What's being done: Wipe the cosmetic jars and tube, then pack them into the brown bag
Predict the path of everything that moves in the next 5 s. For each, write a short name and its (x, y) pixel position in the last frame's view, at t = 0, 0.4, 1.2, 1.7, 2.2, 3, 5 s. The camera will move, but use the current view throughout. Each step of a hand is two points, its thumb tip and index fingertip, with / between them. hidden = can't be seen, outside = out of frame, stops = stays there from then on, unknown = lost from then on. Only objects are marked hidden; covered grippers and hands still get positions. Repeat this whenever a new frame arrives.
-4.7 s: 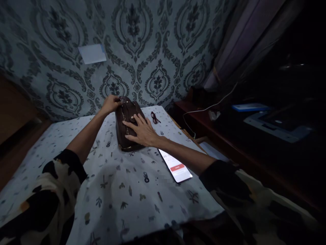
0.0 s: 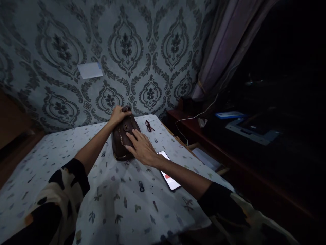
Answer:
left hand: (131, 113)/(126, 115) (126, 115)/(123, 116) (119, 117)/(117, 119) (132, 117)/(127, 117) (132, 114)/(125, 116) (125, 119)/(122, 119) (132, 117)/(127, 118)
right hand: (126, 146)/(127, 134) (125, 147)/(124, 134) (125, 149)/(120, 137) (129, 149)/(129, 138) (130, 146)/(128, 138) (130, 144)/(128, 139) (132, 140)/(137, 142)

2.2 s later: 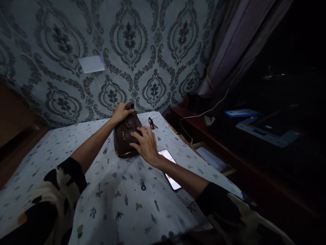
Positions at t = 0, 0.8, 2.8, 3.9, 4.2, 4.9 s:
left hand: (134, 110)/(127, 113) (127, 115)/(124, 115) (135, 113)/(129, 114) (125, 119)/(120, 119) (121, 118)/(119, 119) (121, 121)/(119, 122)
right hand: (132, 144)/(130, 135) (132, 142)/(130, 136) (134, 137)/(139, 139) (128, 139)/(131, 141) stops

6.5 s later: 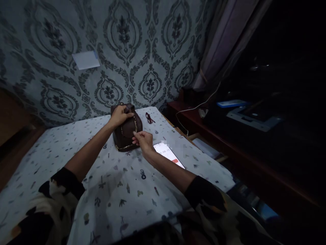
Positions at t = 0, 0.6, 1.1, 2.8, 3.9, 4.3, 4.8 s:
left hand: (134, 114)/(129, 115) (127, 133)/(129, 116) (117, 116)/(120, 117) (135, 117)/(131, 117) (121, 123)/(120, 125) (121, 125)/(122, 123) (135, 122)/(136, 125)
right hand: (133, 131)/(135, 135) (128, 132)/(132, 138) (125, 132)/(129, 138) (132, 130)/(132, 138) (127, 133)/(132, 139) (128, 133)/(132, 140) (131, 133)/(132, 140)

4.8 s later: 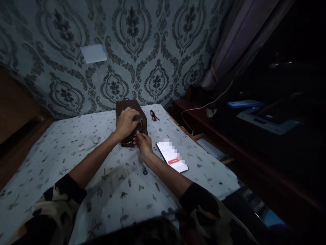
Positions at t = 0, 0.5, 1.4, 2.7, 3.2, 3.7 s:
left hand: (140, 118)/(141, 121) (142, 125)/(142, 128) (126, 122)/(124, 125) (125, 127)/(124, 130) (126, 131)/(123, 136) (125, 133)/(126, 134)

